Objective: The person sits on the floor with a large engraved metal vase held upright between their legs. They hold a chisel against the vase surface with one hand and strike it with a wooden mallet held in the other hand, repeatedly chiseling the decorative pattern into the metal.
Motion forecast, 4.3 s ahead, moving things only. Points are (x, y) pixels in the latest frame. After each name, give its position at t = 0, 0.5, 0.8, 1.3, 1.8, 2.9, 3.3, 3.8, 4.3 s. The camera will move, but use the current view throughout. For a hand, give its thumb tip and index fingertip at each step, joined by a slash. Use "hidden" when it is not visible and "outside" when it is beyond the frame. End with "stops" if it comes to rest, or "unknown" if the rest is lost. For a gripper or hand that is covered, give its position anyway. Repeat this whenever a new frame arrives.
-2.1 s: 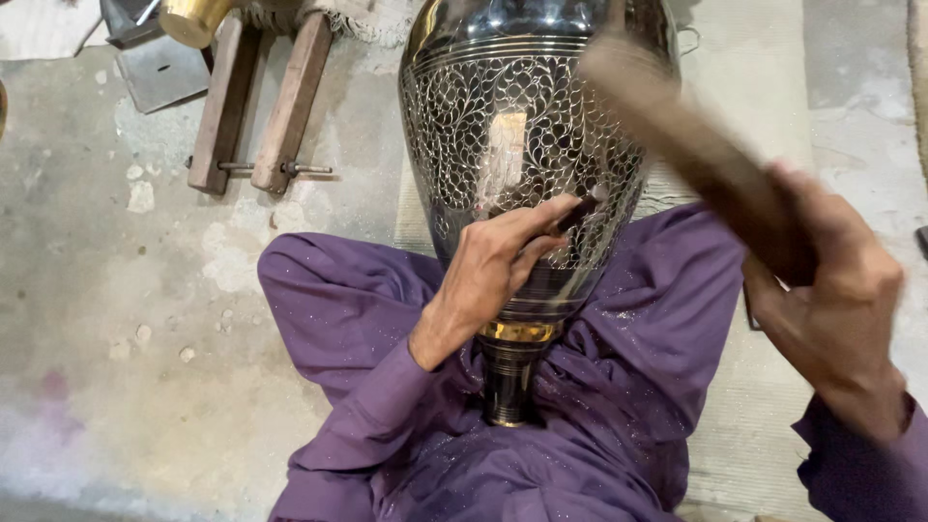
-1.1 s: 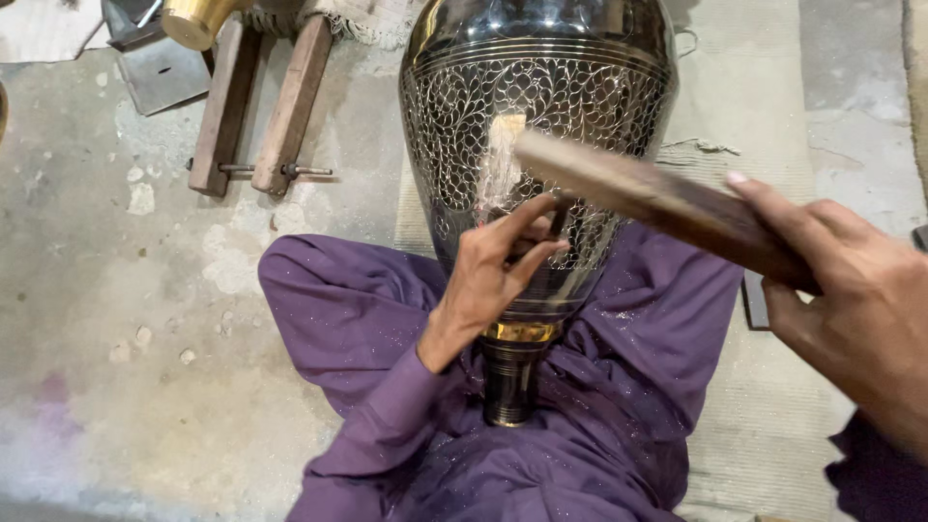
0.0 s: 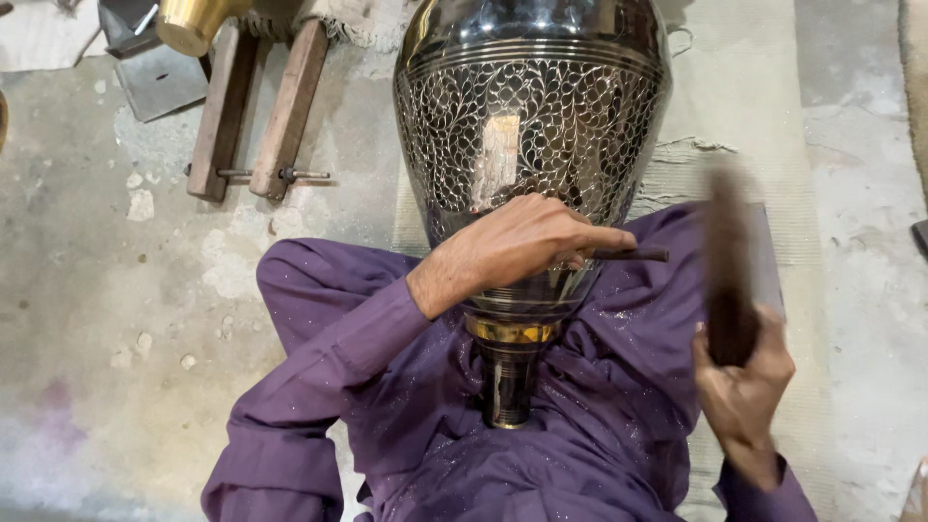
wooden mallet stick: (728, 264) (741, 285) (735, 256) (712, 133) (538, 212) (720, 171) (821, 243) (771, 254) (749, 167)
small metal chisel: (624, 254) (624, 262) (628, 235) (518, 228) (509, 255) (581, 219) (618, 247) (603, 231) (567, 216)
left hand: (589, 252)/(626, 237) (583, 253)/(635, 240) (561, 236)/(623, 227) (537, 244)/(504, 205) (534, 245)/(515, 232) (561, 243)/(584, 199) (565, 252)/(618, 233) (563, 250)/(604, 213) (547, 246)/(558, 198)
right hand: (697, 328)/(728, 309) (680, 331)/(719, 317) (673, 331)/(707, 315) (724, 259)/(780, 180) (701, 208)/(609, 169) (769, 261)/(792, 180) (722, 314)/(789, 276) (740, 294)/(777, 244) (752, 246)/(778, 162)

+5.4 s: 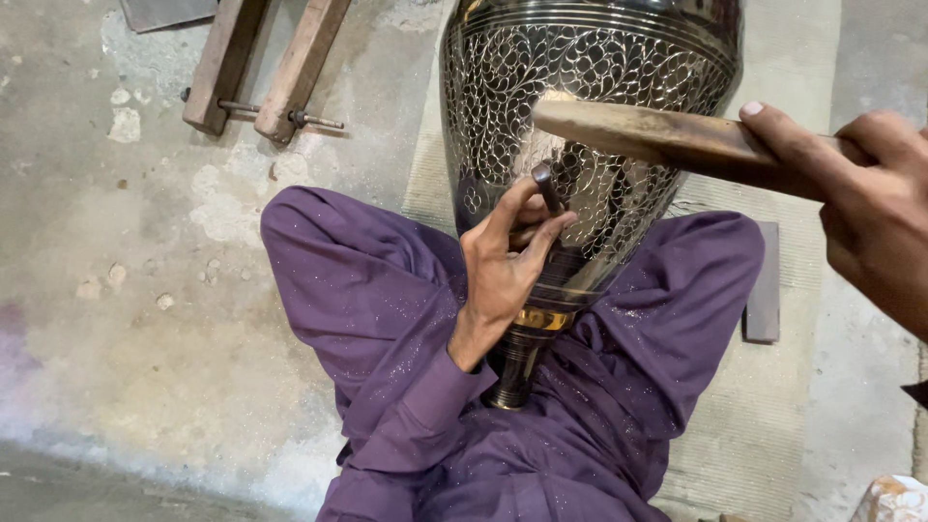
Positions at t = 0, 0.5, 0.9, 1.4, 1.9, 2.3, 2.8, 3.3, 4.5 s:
wooden mallet stick: (693, 145) (569, 132) (637, 152) (703, 178) (696, 226) (835, 307) (843, 201) (818, 122) (559, 159)
small metal chisel: (550, 191) (547, 199) (568, 193) (602, 202) (634, 228) (641, 243) (624, 209) (583, 194) (529, 214)
left hand: (563, 221)/(543, 174) (563, 222)/(539, 177) (567, 218)/(563, 172) (578, 230)/(600, 176) (596, 242)/(651, 217) (593, 235)/(646, 220) (579, 231)/(617, 189) (567, 223)/(575, 173) (553, 232)/(527, 194)
right hand: (831, 180)/(755, 111) (764, 171)/(709, 98) (788, 189)/(738, 115) (797, 269)/(810, 193) (748, 297)/(760, 236) (744, 300)/(780, 273) (754, 252)/(794, 214) (778, 221)/(797, 164) (732, 182)/(655, 119)

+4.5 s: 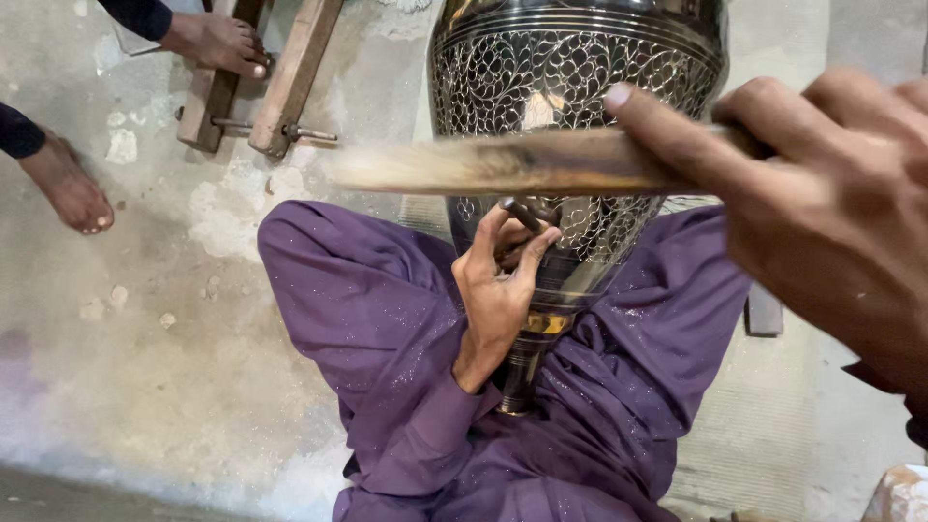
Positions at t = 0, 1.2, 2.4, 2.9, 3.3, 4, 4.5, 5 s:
wooden mallet stick: (551, 162) (608, 143) (835, 235) (834, 284) (726, 170) (646, 148) (631, 132) (668, 91)
small metal chisel: (525, 218) (554, 190) (640, 234) (639, 234) (619, 200) (568, 189) (555, 190) (551, 174)
left hand: (550, 235)/(522, 198) (561, 215)/(548, 167) (588, 234)/(651, 216) (586, 221)/(638, 211) (577, 223)/(613, 180) (566, 212)/(565, 168) (562, 222)/(546, 173) (564, 204)/(551, 163)
right hand: (725, 178)/(644, 119) (752, 156)/(684, 91) (747, 279)/(795, 246) (732, 283)/(808, 251) (778, 236)/(823, 187) (810, 203)/(752, 126) (750, 166)/(714, 97) (786, 156)/(756, 72)

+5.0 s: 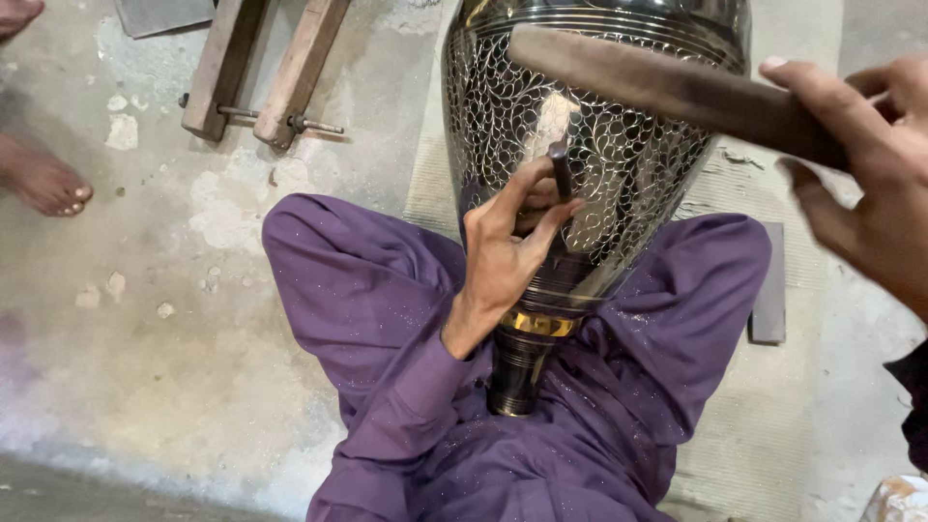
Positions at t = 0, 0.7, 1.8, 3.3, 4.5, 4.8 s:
wooden mallet stick: (684, 94) (640, 92) (771, 192) (851, 273) (802, 117) (805, 141)
small metal chisel: (561, 174) (571, 175) (651, 201) (653, 215) (603, 174) (599, 173)
left hand: (572, 205)/(562, 163) (570, 208)/(562, 158) (602, 224)/(654, 178) (603, 221)/(667, 195) (579, 207)/(599, 154) (574, 209)/(590, 151)
right hand: (800, 164)/(776, 78) (778, 160)/(733, 57) (754, 276)/(802, 235) (753, 291)/(831, 256) (802, 213)/(820, 125) (809, 230)/(804, 141)

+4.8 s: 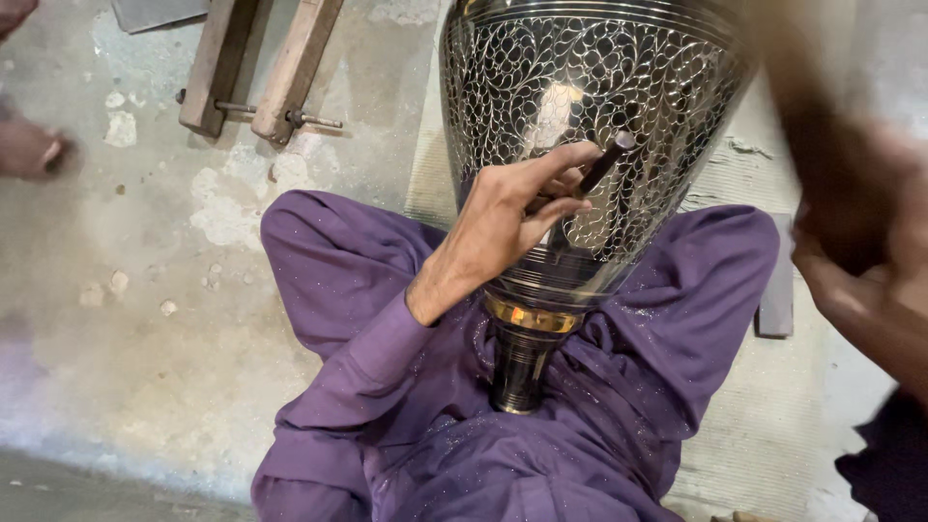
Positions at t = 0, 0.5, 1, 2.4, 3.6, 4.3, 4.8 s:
wooden mallet stick: (815, 130) (723, 128) (762, 96) (846, 343) (773, 204) (761, 149) (747, 146)
small metal chisel: (602, 165) (612, 154) (609, 156) (660, 237) (674, 214) (659, 183) (639, 178)
left hand: (577, 203)/(593, 143) (591, 194)/(606, 131) (591, 193)/(608, 133) (606, 227)/(667, 214) (620, 212)/(685, 184) (595, 190)/(648, 162) (590, 198)/(634, 154)
right hand: (818, 222)/(813, 131) (811, 231)/(810, 127) (834, 188)/(831, 77) (756, 297)/(834, 302) (738, 290)/(768, 283) (800, 260)/(821, 220) (804, 262)/(824, 212)

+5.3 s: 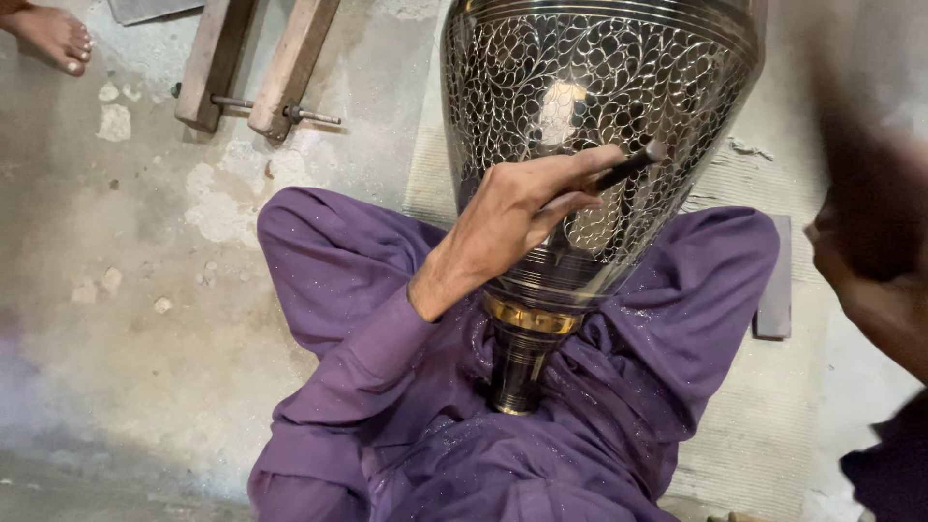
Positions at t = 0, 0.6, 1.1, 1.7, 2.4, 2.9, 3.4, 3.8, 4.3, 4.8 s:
wooden mallet stick: (863, 145) (778, 102) (615, 83) (628, 87) (679, 135) (617, 172) (657, 138) (557, 151) (571, 105) (810, 109)
small metal chisel: (624, 170) (562, 163) (549, 179) (558, 172) (573, 176) (537, 224) (549, 188) (534, 224) (560, 177) (619, 147)
left hand: (591, 206)/(617, 152) (577, 192)/(563, 146) (579, 200)/(550, 163) (581, 196)/(554, 145) (579, 193)/(574, 152) (568, 205)/(553, 184) (575, 198)/(551, 163) (563, 205)/(545, 195) (577, 192)/(556, 163) (603, 191)/(611, 135)
right hand: (813, 211)/(824, 190) (810, 199)/(849, 110) (811, 143)/(765, 57) (823, 140)/(790, 48) (789, 160)/(778, 57) (785, 168)/(688, 119) (798, 166)/(778, 82) (812, 141)/(727, 82) (796, 156)/(752, 62) (866, 184)/(869, 113)

